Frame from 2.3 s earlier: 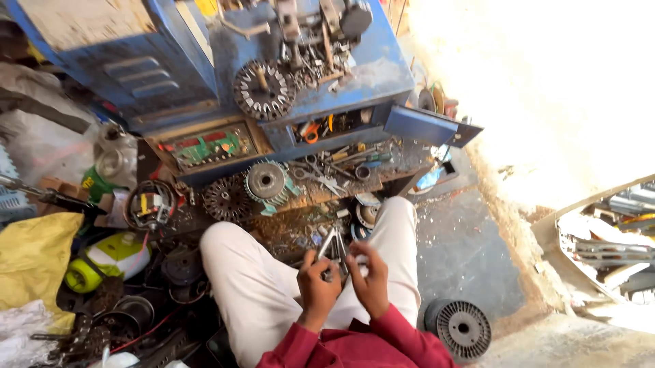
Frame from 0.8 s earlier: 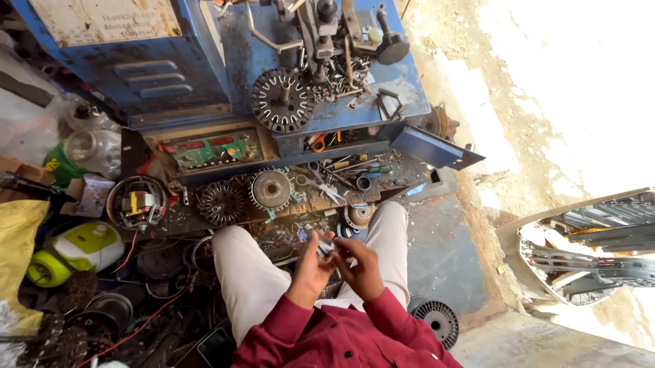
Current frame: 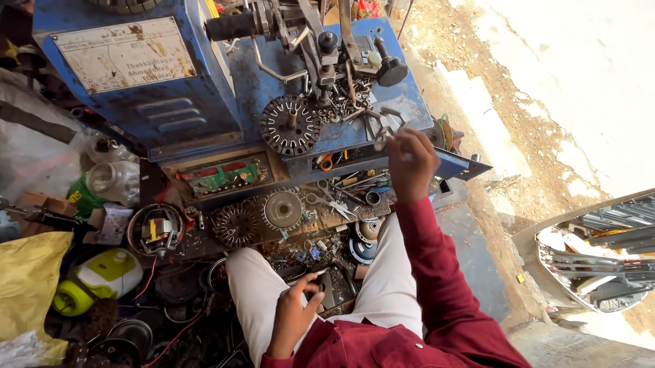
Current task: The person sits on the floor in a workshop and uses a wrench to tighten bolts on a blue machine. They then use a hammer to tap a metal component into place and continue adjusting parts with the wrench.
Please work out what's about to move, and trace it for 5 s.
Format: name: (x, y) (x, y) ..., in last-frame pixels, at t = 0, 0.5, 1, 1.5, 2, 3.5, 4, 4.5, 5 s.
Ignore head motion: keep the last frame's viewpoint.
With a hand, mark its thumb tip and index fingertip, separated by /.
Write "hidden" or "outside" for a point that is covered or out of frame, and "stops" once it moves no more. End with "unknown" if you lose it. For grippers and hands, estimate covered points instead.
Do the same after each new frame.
angular metal guide bracket: (387, 138) (392, 121) (396, 127) stops
short metal pipe sleeve: (372, 197) (372, 197) (372, 197) (381, 200) (396, 177) stops
steel scissors: (332, 200) (332, 200) (332, 200) (332, 200) (332, 200) (343, 276) (332, 279) (309, 199) (322, 209)
left hand: (321, 293)/(315, 278) (313, 294)/(304, 280) (314, 309)/(308, 296) (314, 312)/(309, 296) (314, 311)/(308, 294) (335, 290)/(335, 276) (338, 293)/(320, 265) (325, 317)/(318, 294) (323, 314)/(319, 292)
right hand: (387, 135)/(395, 130) (379, 131)/(391, 127) (370, 218)/(374, 205) (379, 209)/(382, 204) (386, 192)/(395, 185) (361, 263)/(356, 259) (345, 254)/(343, 259) (311, 205)/(315, 198) (317, 171)/(326, 146)

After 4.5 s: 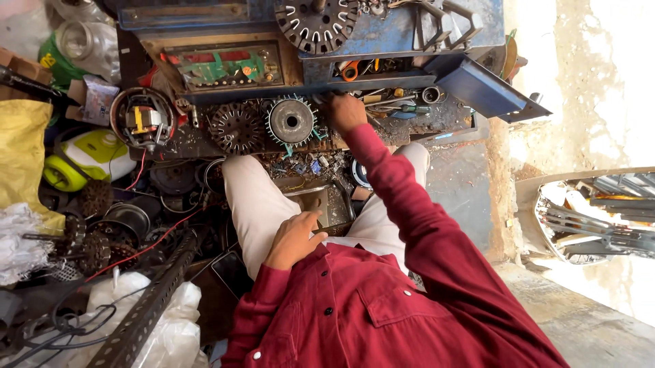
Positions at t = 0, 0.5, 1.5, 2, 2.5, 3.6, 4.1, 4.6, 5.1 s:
steel scissors: (325, 104) (346, 119) stops
slotted fan stator with shaft: (316, 15) (316, 15) (311, 204) (377, 175) outside outside outside outside outside
left hand: (325, 235)/(320, 212) (323, 233)/(322, 211) (275, 229)/(322, 183) (378, 220)/(385, 128) outside outside outside outside outside
right hand: (326, 112)/(331, 104) (351, 69)/(372, 34) (333, 204)/(335, 192) (380, 195)/(373, 170) outside outside outside outside outside

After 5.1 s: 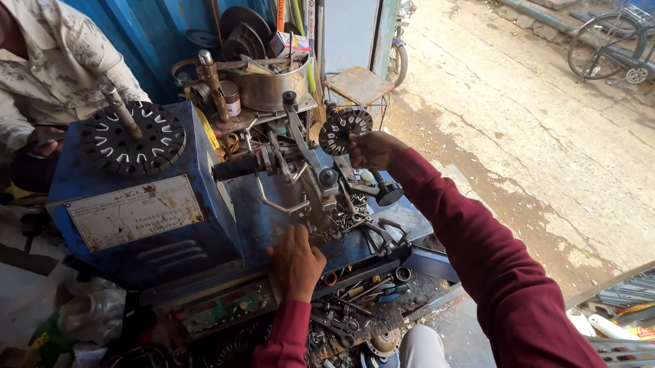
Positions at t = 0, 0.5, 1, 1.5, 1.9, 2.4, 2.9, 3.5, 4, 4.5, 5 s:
slotted fan stator with shaft: (345, 131) (347, 133) (353, 147) (353, 147) (353, 147) (353, 147) (353, 147) (353, 147) (353, 147) (353, 147) hidden
clamp screw with black knob: (389, 194) (389, 194) (388, 197) (379, 188) (386, 203) (393, 202) (396, 201) (394, 204) (395, 210) (387, 200) hidden
left hand: (310, 248)/(305, 239) (309, 247)/(305, 237) (310, 248)/(307, 241) (309, 248)/(304, 243) (315, 248)/(311, 244) (315, 252)/(312, 246) (319, 251)/(316, 245) (318, 251)/(315, 244) (316, 252)/(314, 242) (332, 302)/(333, 289) outside/(335, 358)
right hand: (351, 136)/(347, 143) (351, 136)/(350, 144) (396, 158)/(377, 161) (366, 179)/(374, 142) (383, 187)/(406, 164) (391, 196)/(388, 181) (380, 195)/(392, 175) (384, 198)/(399, 165) (383, 200)/(407, 165) (456, 264)/(394, 247) outside

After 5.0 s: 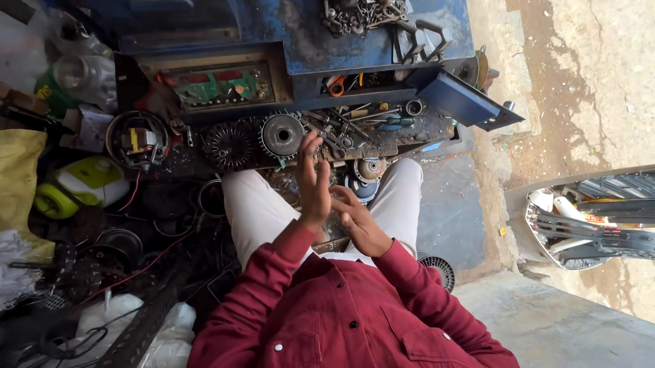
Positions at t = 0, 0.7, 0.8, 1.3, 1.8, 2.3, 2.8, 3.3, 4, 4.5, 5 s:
steel scissors: (335, 135) (335, 135) (335, 135) (335, 135) (335, 135) (373, 82) hidden hidden hidden hidden hidden
flat metal file: hidden hidden hidden (320, 127) (320, 127) (320, 127) (315, 144) (348, 143) hidden hidden hidden
left hand: (325, 161)/(324, 138) (349, 208)/(348, 194) (332, 207)/(333, 197) (309, 217)/(312, 212) (304, 213)/(306, 211) (317, 200)/(322, 197) (315, 168)/(319, 169) (336, 198)/(341, 194) (297, 210)/(300, 205) (250, 222)/(255, 216) (250, 232)/(259, 222)
right hand: (342, 215)/(325, 195) (369, 208)/(342, 205) (362, 210)/(347, 201) (342, 135)/(346, 118) (348, 128)/(349, 120) (373, 96)/(377, 97) (363, 86)/(371, 73) (343, 169)/(339, 165) (326, 59)/(329, 49) (365, 137)/(367, 124) (306, 84)/(313, 73)

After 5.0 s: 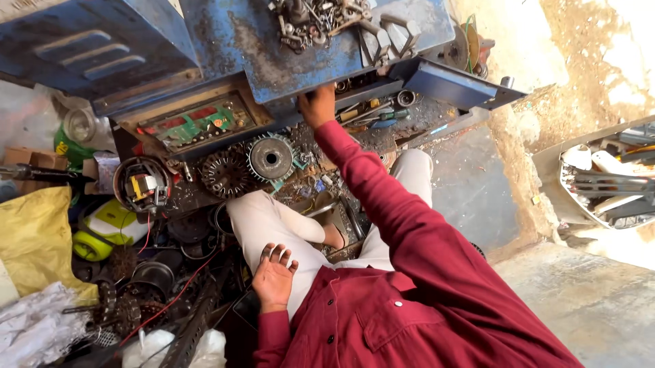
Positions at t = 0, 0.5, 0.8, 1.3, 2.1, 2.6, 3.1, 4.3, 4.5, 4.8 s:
small silver wrench: hidden hidden hidden hidden (347, 109) (307, 198) (335, 179) outside outside outside
bent metal winding arm: hidden hidden hidden hidden hidden hidden (245, 13) outside outside outside
left hand: (265, 256)/(272, 244) (267, 255)/(279, 237) (266, 258)/(280, 239) (267, 262)/(280, 242) (304, 235)/(305, 227) (304, 200)/(302, 197) (288, 145)/(281, 139) (253, 6)/(254, 17) outside outside
right hand: (300, 92)/(306, 78) (351, 70)/(351, 67) (365, 97)/(356, 93) (328, 94)/(336, 81) (349, 115)/(344, 113) (318, 209)/(310, 194) (345, 183)/(343, 188) outside outside outside

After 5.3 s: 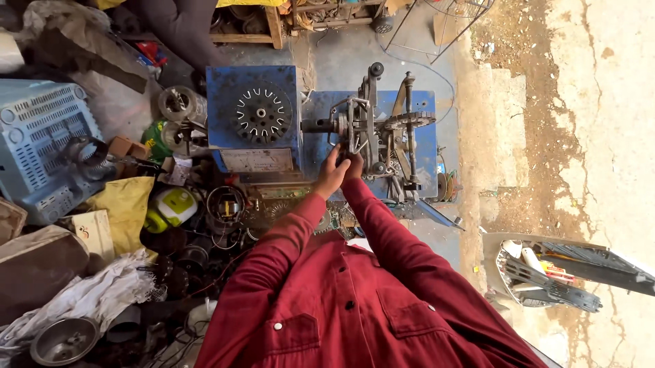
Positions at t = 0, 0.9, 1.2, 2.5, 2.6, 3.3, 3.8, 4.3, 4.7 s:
small silver wrench: hidden hidden hidden (468, 160) (459, 170) (428, 163) stops
bent metal winding arm: (342, 138) (339, 124) (332, 110) (342, 92) (334, 89) (360, 93) (366, 76) (366, 60) (365, 105)
left hand: (349, 159)/(341, 142) (343, 147)/(346, 151) (339, 142)/(335, 146) (351, 102)/(347, 89) (346, 101)/(344, 89) (366, 86)/(365, 85) (378, 85)/(373, 76) (377, 63)/(376, 62) (369, 100)/(367, 95)
right hand: (351, 144)/(343, 143) (357, 135)/(355, 132) (346, 116)/(347, 118) (492, 142)/(494, 147) (481, 159)/(484, 163) (465, 141)/(464, 149) (464, 142)/(459, 152) (463, 146)/(458, 157) (460, 144)/(455, 157)

